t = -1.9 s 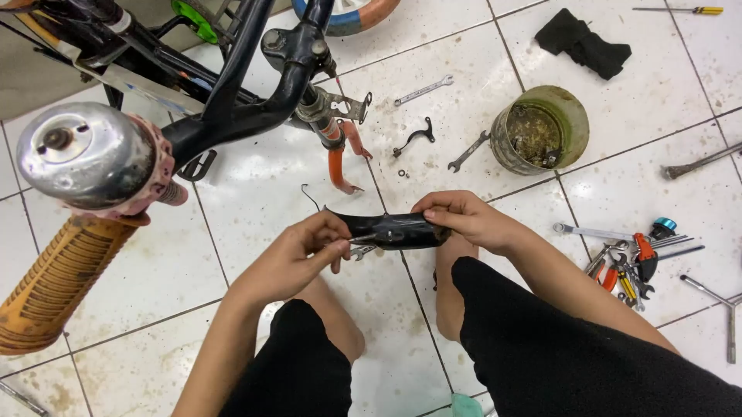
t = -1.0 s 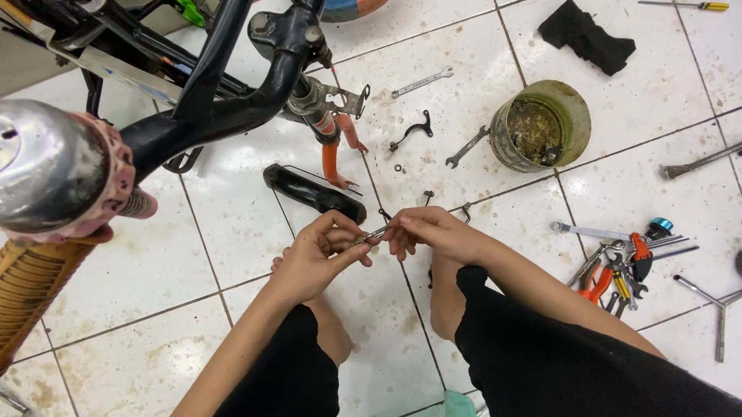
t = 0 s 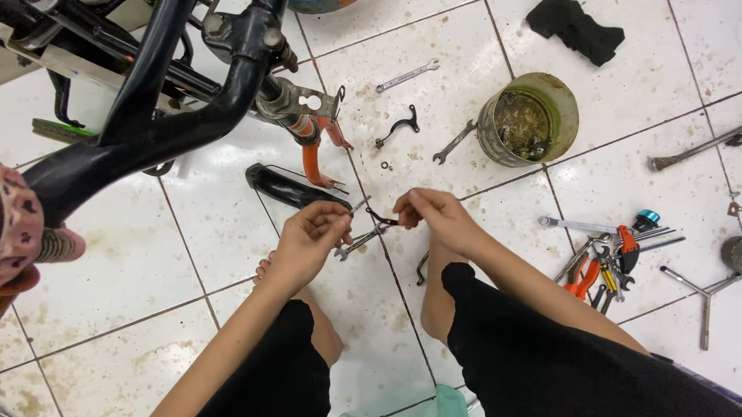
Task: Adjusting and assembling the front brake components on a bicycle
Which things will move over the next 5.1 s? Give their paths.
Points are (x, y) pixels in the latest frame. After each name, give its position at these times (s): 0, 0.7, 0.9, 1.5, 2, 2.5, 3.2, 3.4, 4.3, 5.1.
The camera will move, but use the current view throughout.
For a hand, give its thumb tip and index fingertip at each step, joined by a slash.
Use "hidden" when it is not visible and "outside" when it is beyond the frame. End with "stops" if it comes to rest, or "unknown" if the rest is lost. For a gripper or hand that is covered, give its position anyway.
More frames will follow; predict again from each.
long metal pivot bolt: (357, 208) (361, 202) (359, 203) (351, 211) (361, 226) (359, 227) (315, 193) (331, 195) (341, 204) (341, 206)
black C-shaped brake arm: (390, 220) (390, 217) (389, 218) (390, 217) (395, 186) (395, 186) (395, 186) (383, 202) (394, 180) (391, 192)
left hand: (347, 223)/(347, 211) (342, 220)/(355, 206) (354, 228)/(355, 209) (354, 232)/(346, 219) (362, 233)/(364, 221) (361, 220)/(360, 231) (314, 197)/(318, 200) (326, 202)/(325, 200) (339, 220)/(329, 212) (339, 220)/(329, 211)
right hand: (409, 192)/(395, 213) (404, 233)/(404, 226) (404, 232)/(402, 223) (403, 231)/(401, 222) (369, 214)/(371, 239) (363, 213)/(374, 236) (405, 208)/(400, 199) (398, 223)/(397, 211) (406, 184)/(404, 191) (383, 167)/(383, 164)

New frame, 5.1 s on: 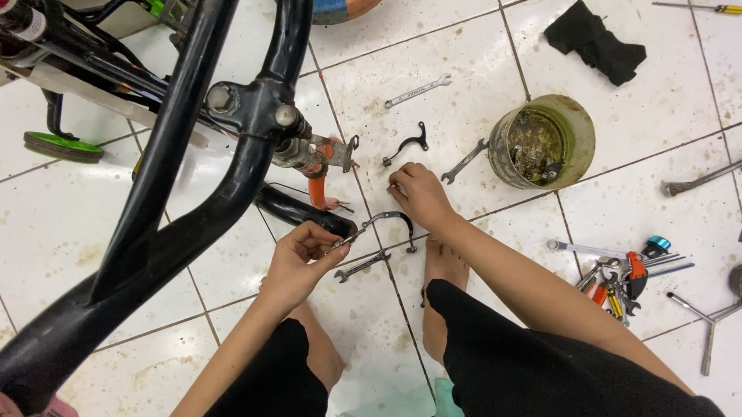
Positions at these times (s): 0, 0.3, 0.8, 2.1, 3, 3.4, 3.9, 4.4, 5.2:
long metal pivot bolt: (350, 239) (349, 238) (360, 246) (345, 227) (359, 251) (327, 245) (320, 227) (314, 233) (294, 280)
black C-shaped brake arm: (399, 215) (399, 215) hidden (398, 234) (396, 231) (382, 223) (362, 259) (346, 243) (317, 290)
small dark washer: (392, 185) (395, 184) (370, 229) (426, 199) stops
left hand: (347, 254)/(337, 243) (353, 256)/(340, 246) (361, 269)/(351, 257) (338, 236)/(336, 230) (355, 249)/(368, 260) (328, 232)/(339, 249) (364, 231)/(335, 237) (343, 238)/(329, 250) (320, 288)/(302, 298)
right hand: (392, 187)/(391, 184) (396, 188)/(401, 183) (369, 240)/(374, 231) (403, 240)/(401, 233) (401, 228)/(391, 224) (387, 222)/(378, 220) (358, 249)/(345, 251) (412, 133)/(426, 126) (413, 130)/(418, 123)

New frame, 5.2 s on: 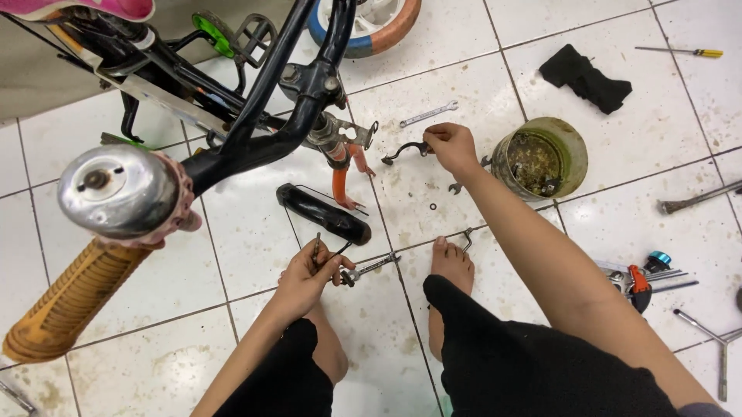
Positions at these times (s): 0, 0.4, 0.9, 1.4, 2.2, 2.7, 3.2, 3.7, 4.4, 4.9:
long metal pivot bolt: (317, 249) (290, 239) (214, 318) (323, 251) (380, 280) (354, 243) (359, 241) (365, 241) (331, 252) (335, 253)
black C-shaped brake arm: (336, 257) (308, 267) (258, 385) (396, 282) (431, 295) (402, 291) (407, 293) (413, 306) (384, 280) (397, 248)
black Y-shaped brake arm: (410, 146) (446, 144) (591, 398) outside (514, 386) (478, 300) (473, 311) (505, 308) (475, 273) (445, 277)
left hand: (339, 259)/(323, 265) (315, 257)/(296, 264) (295, 360)/(256, 377) (384, 264)/(357, 287) (429, 287)/(401, 303) (396, 248)/(378, 248) (401, 251)/(382, 251) (426, 259)/(390, 254) (388, 237)/(345, 253) (404, 246)/(354, 256)
right hand: (424, 135)/(428, 131) (440, 118)/(432, 115) (508, 255)/(485, 250) (469, 263)/(447, 261) (453, 278)/(438, 287) (439, 244)/(427, 243) (430, 255)/(418, 254) (444, 259)/(447, 267) (436, 242)/(441, 222) (435, 240)/(427, 222)

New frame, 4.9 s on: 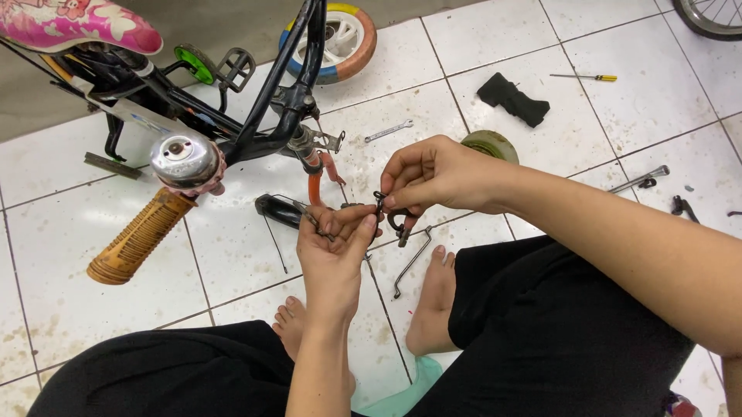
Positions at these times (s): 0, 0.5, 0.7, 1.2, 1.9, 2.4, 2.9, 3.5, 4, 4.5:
long metal pivot bolt: (317, 226) (321, 244) (317, 244) (344, 239) (306, 231) (325, 222) (328, 221) (325, 223) (330, 224) (336, 221)
black C-shaped brake arm: (364, 220) (348, 238) (345, 242) (367, 254) (359, 226) (374, 235) (368, 236) (359, 233) stops
black Y-shaped brake arm: (393, 215) (382, 237) (379, 237) (392, 212) (396, 202) (394, 215) (401, 221) (399, 206) (395, 218) (390, 218)
left hand: (369, 218)/(331, 228) (365, 212)/(335, 250) (363, 211)/(336, 253) (394, 221)/(358, 248) (352, 210)/(325, 232) (368, 217)/(340, 233) (359, 212)/(342, 229) (372, 216)/(343, 232) (361, 221)/(343, 235) (376, 218)/(358, 233)
right hand: (391, 208)/(385, 197) (382, 221)/(371, 209) (376, 217)/(364, 208) (382, 188)/(372, 192) (393, 180)/(381, 181) (390, 186)/(379, 191) (390, 201)/(379, 205) (396, 176)/(387, 180) (377, 200)/(385, 196) (366, 201)/(375, 194)

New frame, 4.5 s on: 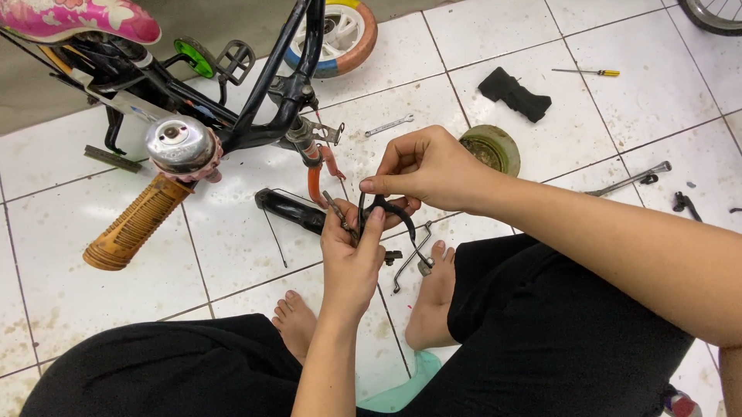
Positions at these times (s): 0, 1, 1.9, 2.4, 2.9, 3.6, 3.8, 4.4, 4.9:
long metal pivot bolt: (336, 211) (301, 217) (296, 220) (297, 216) (295, 219) (307, 212) stops
black C-shaped brake arm: (361, 228) (332, 226) (342, 243) (345, 243) (343, 242) (349, 239) (347, 239) (345, 236) (354, 238)
black Y-shaped brake arm: (391, 208) (356, 175) (361, 183) (362, 183) (366, 183) (358, 205) (357, 204) (351, 199) (359, 199)
left hand: (376, 209)/(358, 224) (304, 207)/(320, 217) (329, 201)/(314, 228) (336, 206)/(317, 222) (331, 201)/(313, 223) (330, 197)/(322, 219) (329, 196)/(323, 218) (325, 201)/(323, 223) (342, 201)/(328, 217)
right hand: (366, 191)/(375, 185) (370, 194)/(374, 227) (373, 198)/(381, 229) (381, 197)/(384, 221) (388, 197)/(391, 223) (374, 212)/(383, 238) (374, 208)/(379, 233) (369, 202)/(377, 227) (379, 211)/(383, 222)

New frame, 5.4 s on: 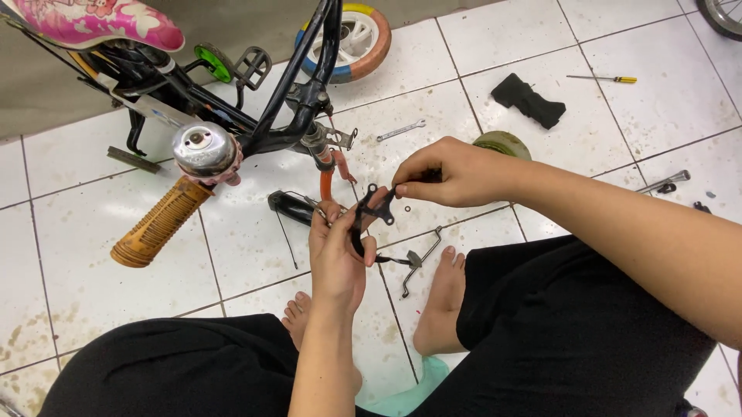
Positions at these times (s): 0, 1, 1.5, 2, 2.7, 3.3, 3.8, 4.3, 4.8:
long metal pivot bolt: (323, 217) (401, 230) (371, 214) (351, 210) (358, 208) (342, 211) stops
black C-shaped brake arm: (357, 237) (397, 284) (400, 261) (386, 240) (386, 217) (356, 200) stops
black Y-shaped brake arm: (385, 204) (433, 246) (394, 204) (376, 199) (388, 168) (396, 130) (462, 177) (433, 192) (434, 190)
left hand: (348, 208)/(333, 216) (414, 260)/(406, 248) (404, 225)/(388, 223) (382, 216)/(369, 225) (350, 206)/(367, 228) (347, 199)/(362, 212) (347, 203)/(362, 220) stops
right hand: (404, 188)/(395, 201) (424, 244)/(428, 224) (405, 157)/(400, 121) (394, 195)/(387, 200) (414, 164)/(414, 176) (425, 126)/(414, 131) (432, 154)/(435, 170) (404, 162)/(404, 173) (405, 169)/(404, 189)

